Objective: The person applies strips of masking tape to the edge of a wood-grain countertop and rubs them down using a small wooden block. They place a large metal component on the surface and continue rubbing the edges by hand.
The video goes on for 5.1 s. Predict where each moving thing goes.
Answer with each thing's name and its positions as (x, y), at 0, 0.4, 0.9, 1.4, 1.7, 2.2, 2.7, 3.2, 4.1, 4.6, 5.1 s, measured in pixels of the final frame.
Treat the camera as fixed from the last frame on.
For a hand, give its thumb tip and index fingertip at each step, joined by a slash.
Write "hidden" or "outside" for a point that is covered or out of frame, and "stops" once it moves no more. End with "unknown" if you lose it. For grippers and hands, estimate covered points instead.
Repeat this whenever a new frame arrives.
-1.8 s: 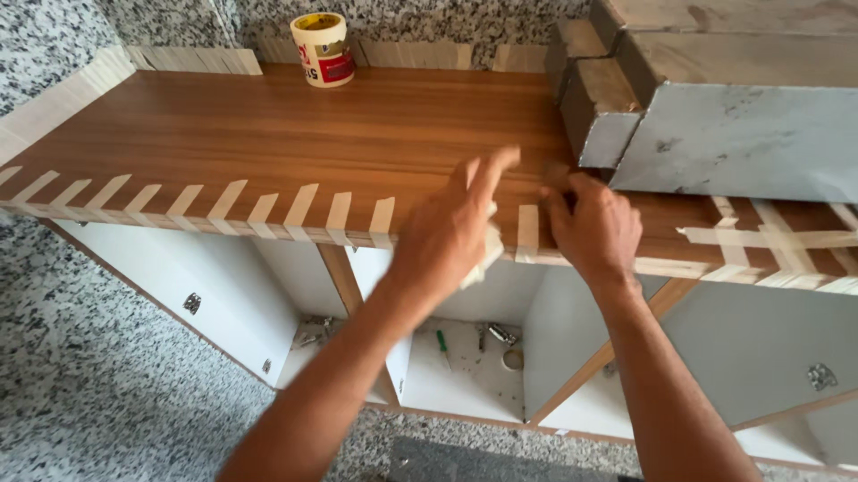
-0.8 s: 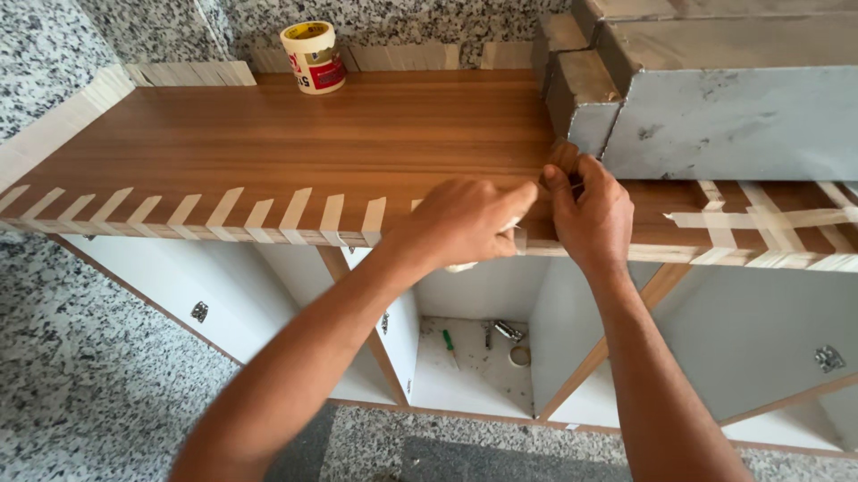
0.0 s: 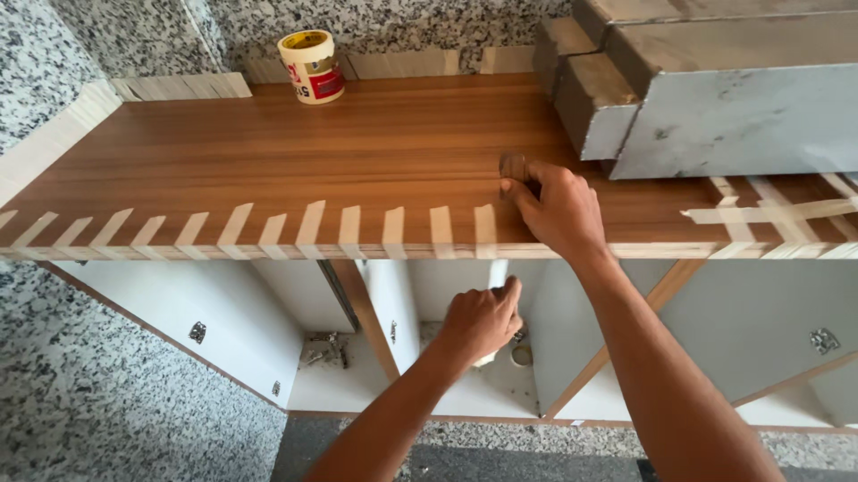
small wooden block: (512, 167) (514, 179) (487, 173) (511, 166) (544, 162) (577, 150) (556, 152) (549, 152) (551, 153) (534, 171) (505, 174)
crumpled wad of masking tape: (485, 357) (473, 261) (414, 228) (427, 245) (454, 295) (508, 392) (518, 316) (523, 290) (543, 285) (525, 345) (443, 254)
masking tape strip: (485, 230) (485, 230) (485, 230) (485, 262) (510, 266) (555, 354) hidden hidden hidden hidden hidden
left hand: (516, 318)/(510, 292) (473, 229)/(478, 206) (434, 184)/(452, 164) (468, 205)/(472, 196) (512, 212)/(516, 199) (585, 369)/(558, 324) (525, 260)/(518, 259) (511, 241)/(512, 236) (515, 242)/(523, 240) (517, 274)/(511, 266) (467, 190)/(474, 179)
right hand: (507, 180)/(525, 183) (506, 198)/(520, 189) (482, 193)/(501, 186) (502, 176)/(520, 178) (536, 171)/(555, 176) (564, 163)/(586, 175) (547, 169)/(570, 181) (539, 171)/(557, 174) (539, 172)/(559, 173) (518, 186)/(540, 177) (498, 196)/(515, 181)

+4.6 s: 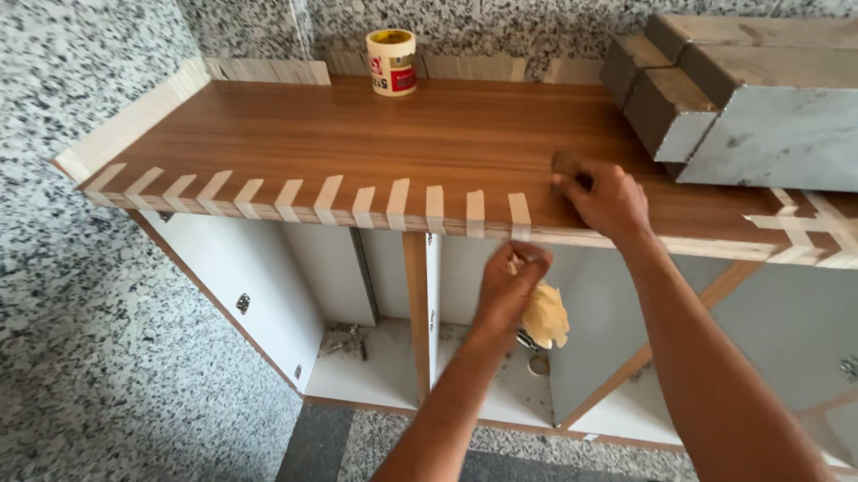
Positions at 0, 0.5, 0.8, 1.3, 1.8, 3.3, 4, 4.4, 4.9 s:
small wooden block: (566, 166) (540, 166) (571, 143) (548, 150) (507, 158) (478, 154) (481, 162) (511, 143) (476, 153)
crumpled wad of masking tape: (544, 316) (480, 228) (483, 224) (486, 328) hidden (474, 333) (421, 219) (429, 242) (459, 322)
masking tape strip: (519, 214) (519, 214) (533, 216) (525, 244) hidden hidden hidden hidden hidden
masking tape strip: (434, 208) (434, 208) (434, 208) (434, 208) (434, 208) (434, 208) (434, 208) (453, 188) (448, 238)
left hand: (542, 253)/(538, 246) (506, 173)/(513, 164) (516, 179)/(522, 180) (531, 287)/(527, 258) (494, 213)/(491, 174) (519, 295)/(482, 293) (447, 177)/(452, 177) (470, 213)/(471, 195) (496, 286)/(479, 259)
right hand: (551, 177)/(570, 173) (532, 184)/(548, 174) (559, 151)/(568, 164) (535, 165)/(550, 165) (503, 174)/(517, 168) (469, 168)/(486, 164) (478, 173)/(493, 173) (497, 152)/(512, 162) (469, 166)/(487, 166)

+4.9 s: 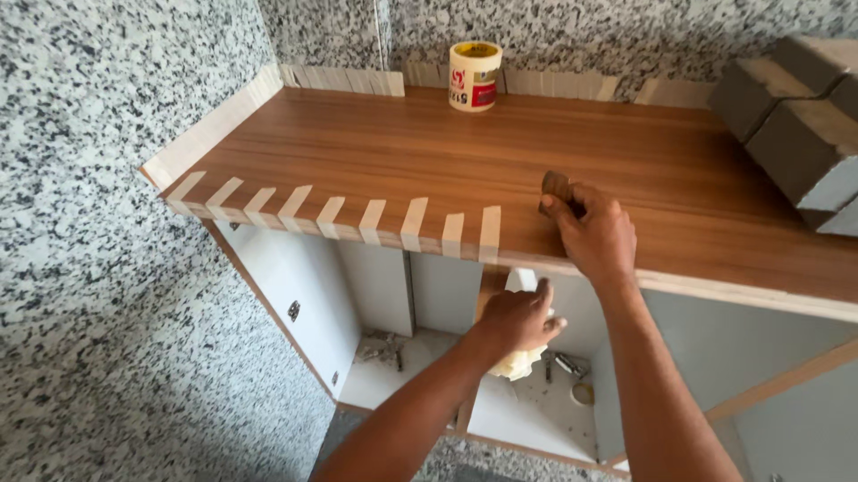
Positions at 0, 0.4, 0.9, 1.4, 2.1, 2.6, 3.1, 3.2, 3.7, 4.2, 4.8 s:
small wooden block: (554, 186) (544, 183) (562, 179) (554, 171) (497, 196) (530, 171) (493, 168) (483, 178) (462, 184) (485, 163) (438, 174)
crumpled wad of masking tape: (517, 361) (483, 279) (467, 245) (449, 382) (440, 311) (434, 260) (421, 368) (419, 357) (410, 298) (401, 239) (378, 342)
masking tape strip: (489, 233) (489, 233) (509, 246) (503, 285) hidden hidden hidden hidden hidden hidden hidden
masking tape strip: (452, 234) (452, 234) (452, 234) (452, 234) (452, 234) (463, 249) (459, 268) hidden hidden hidden hidden
masking tape strip: (413, 222) (413, 222) (413, 222) (413, 222) (413, 222) (413, 222) (413, 222) (413, 222) (413, 222) (424, 239) (403, 271)
left hand: (562, 327)/(542, 295) (494, 238)/(499, 213) (499, 209)/(510, 212) (505, 329)/(513, 296) (445, 244)/(459, 225) (473, 215)/(478, 214) (464, 314)/(465, 283) (465, 302)/(467, 267) (400, 251)/(404, 227) (435, 204)/(436, 199) (406, 293)/(405, 284)
right hand: (546, 200)/(563, 199) (533, 193)/(553, 195) (548, 181)/(556, 186) (544, 177)/(562, 182) (492, 203)/(508, 201) (529, 172)/(531, 187) (489, 180)/(505, 187) (476, 186)/(492, 190) (457, 195)/(475, 196) (482, 161)/(487, 180) (428, 183)/(449, 183)

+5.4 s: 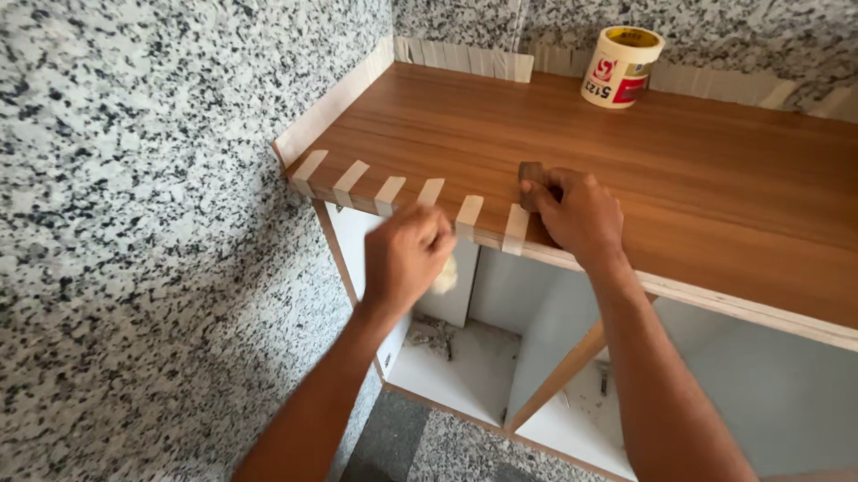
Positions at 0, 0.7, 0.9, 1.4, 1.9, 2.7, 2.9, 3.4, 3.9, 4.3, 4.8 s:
small wooden block: (531, 177) (564, 149) (544, 153) (535, 170) (542, 166) (439, 145) (457, 162) (467, 154) (459, 151) (433, 162) (420, 172)
crumpled wad of masking tape: (444, 274) (434, 290) (442, 347) (454, 316) (433, 317) (406, 317) (394, 309) (388, 232) (350, 317) (404, 323) (358, 262)
masking tape strip: (515, 229) (493, 242) (498, 263) hidden hidden hidden hidden hidden hidden hidden hidden
masking tape strip: (429, 193) (429, 193) (429, 193) (429, 193) (429, 193) (429, 193) (429, 193) (414, 221) (395, 256) (425, 253) hidden
left hand: (444, 231)/(431, 246) (488, 255)/(495, 239) (492, 308)/(494, 277) (476, 269)/(468, 250) (491, 189)/(493, 193) (443, 286)/(423, 258) (407, 267)/(397, 251) (417, 191)/(430, 188) (389, 293)/(389, 283) (429, 282)/(424, 273) (356, 226)/(344, 214)
right hand: (529, 183)/(539, 184) (560, 147)/(557, 167) (534, 157)/(548, 167) (523, 177)/(542, 180) (539, 165)/(549, 182) (431, 162)/(454, 162) (448, 174)/(467, 165) (460, 155)/(469, 167) (453, 153)/(465, 165) (425, 170)/(446, 169) (416, 177)/(434, 175)

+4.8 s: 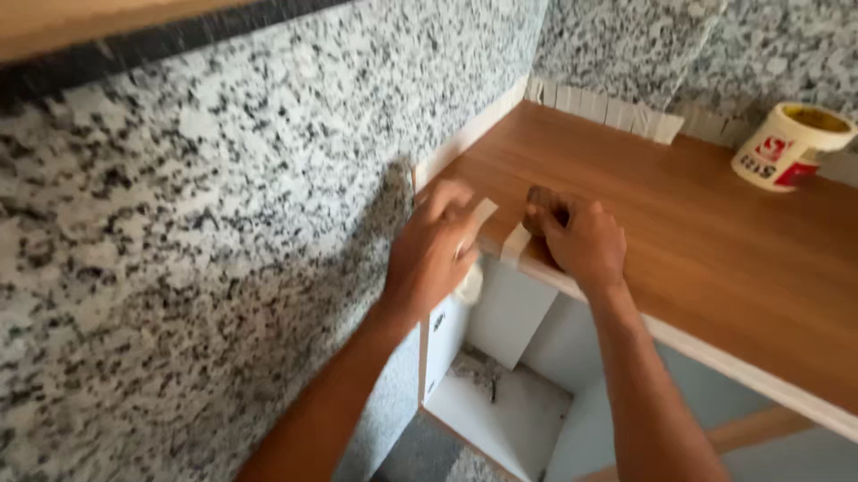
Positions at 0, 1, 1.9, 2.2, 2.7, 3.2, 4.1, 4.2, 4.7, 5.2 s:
small wooden block: (540, 201) (519, 168) (514, 156) (488, 160) (443, 157) (467, 141) (452, 169) (449, 189) (540, 323) outside
crumpled wad of masking tape: (468, 284) (452, 332) (400, 298) (430, 338) (444, 326) (432, 308) (447, 296) (449, 292) (460, 288) (565, 473)
masking tape strip: (479, 218) (479, 218) (448, 237) (462, 255) (449, 296) (450, 276) hidden hidden hidden hidden
masking tape strip: (419, 190) (419, 190) (419, 190) (419, 190) (419, 190) (419, 190) (418, 200) (404, 224) hidden hidden
left hand: (471, 246)/(466, 232) (495, 294)/(476, 268) (439, 265)/(430, 249) (457, 292)/(455, 276) (442, 289)/(426, 300) (424, 264)/(422, 244) (418, 228)/(443, 240) (406, 222)/(441, 235) (436, 236)/(451, 241) (559, 429)/(576, 430)
right hand: (537, 206)/(552, 206) (506, 177)/(528, 183) (509, 156)/(521, 167) (477, 169)/(492, 171) (438, 164)/(458, 165) (458, 153)/(473, 149) (438, 180)/(446, 178) (428, 215)/(430, 214) (489, 382)/(490, 370) outside/(614, 463)

